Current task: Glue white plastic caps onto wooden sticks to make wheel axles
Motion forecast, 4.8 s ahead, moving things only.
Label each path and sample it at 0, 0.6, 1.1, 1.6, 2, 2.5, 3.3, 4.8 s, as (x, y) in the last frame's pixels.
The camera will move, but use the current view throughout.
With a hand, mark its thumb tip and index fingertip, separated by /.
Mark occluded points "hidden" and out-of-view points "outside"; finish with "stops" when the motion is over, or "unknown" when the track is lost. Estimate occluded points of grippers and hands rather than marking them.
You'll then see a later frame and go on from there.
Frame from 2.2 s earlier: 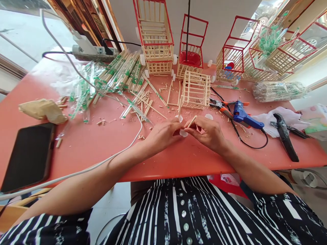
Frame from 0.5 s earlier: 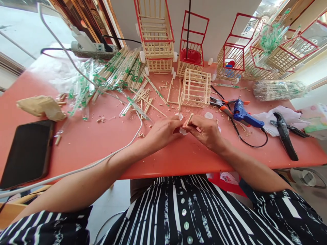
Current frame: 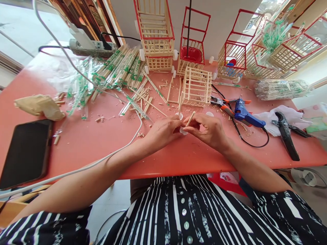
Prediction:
wooden stick with white cap: (187, 125) (186, 126) (187, 126) (186, 125) (186, 125) (186, 125) (187, 125) (203, 110)
wooden stick with white cap: (180, 112) (180, 112) (180, 112) (180, 112) (180, 112) (180, 112) (180, 112) (182, 118)
white plastic cap: (209, 114) (209, 114) (209, 114) (203, 119) (198, 130) stops
left hand: (183, 132)/(183, 131) (183, 131)/(183, 132) (182, 132)/(183, 131) (183, 132)/(182, 132) (182, 132)/(183, 131) (174, 128)/(175, 125) (176, 120)/(178, 114) (181, 124)/(180, 125)
right hand: (183, 129)/(188, 128) (208, 105)/(207, 110) (209, 118)/(210, 116) (203, 122)/(201, 119) (197, 135)/(199, 131) (194, 132)/(195, 120) (183, 132)/(185, 127) (199, 121)/(201, 119)

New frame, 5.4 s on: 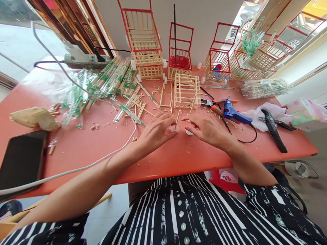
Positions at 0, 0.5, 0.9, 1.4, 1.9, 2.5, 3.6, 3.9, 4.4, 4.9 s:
wooden stick with white cap: (176, 125) (172, 119) (174, 120) (178, 127) (178, 126) (177, 126) (185, 128) stops
white plastic cap: (189, 132) (189, 132) (189, 132) hidden hidden hidden (196, 135) (188, 144) (170, 123) (151, 100)
left hand: (176, 129)/(175, 129) (171, 124)/(169, 124) (173, 126)/(172, 125) (177, 130)/(176, 130) (176, 131)/(175, 133) (176, 131)/(175, 134) (161, 120)/(167, 125) (192, 142)/(191, 141) (160, 123)/(164, 124) (155, 96)/(156, 92)
right hand: (187, 128)/(182, 121) (186, 126)/(190, 129) (185, 123)/(188, 123) (178, 130)/(179, 129) (176, 128)/(176, 131) (175, 129)/(175, 132) (196, 140)/(193, 133) (186, 147)/(185, 138) (191, 134)/(189, 137) (214, 126)/(210, 112)

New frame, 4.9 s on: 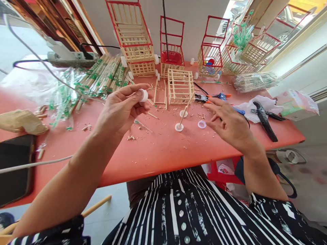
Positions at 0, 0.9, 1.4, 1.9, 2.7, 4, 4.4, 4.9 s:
white plastic cap: (143, 95) (141, 86) (199, 173) (176, 157) (168, 132) (167, 134) stops
blue hot glue gun: (223, 98) (230, 99) (257, 110) (243, 118) (215, 136) (188, 137) stops
left hand: (147, 91)/(148, 88) (148, 84)/(147, 87) (202, 194)/(211, 171) (185, 176)/(187, 151) (170, 139)/(172, 131) (172, 139)/(170, 131) stops
right hand: (208, 119)/(204, 106) (231, 108)/(233, 98) (241, 121)/(251, 108) unknown

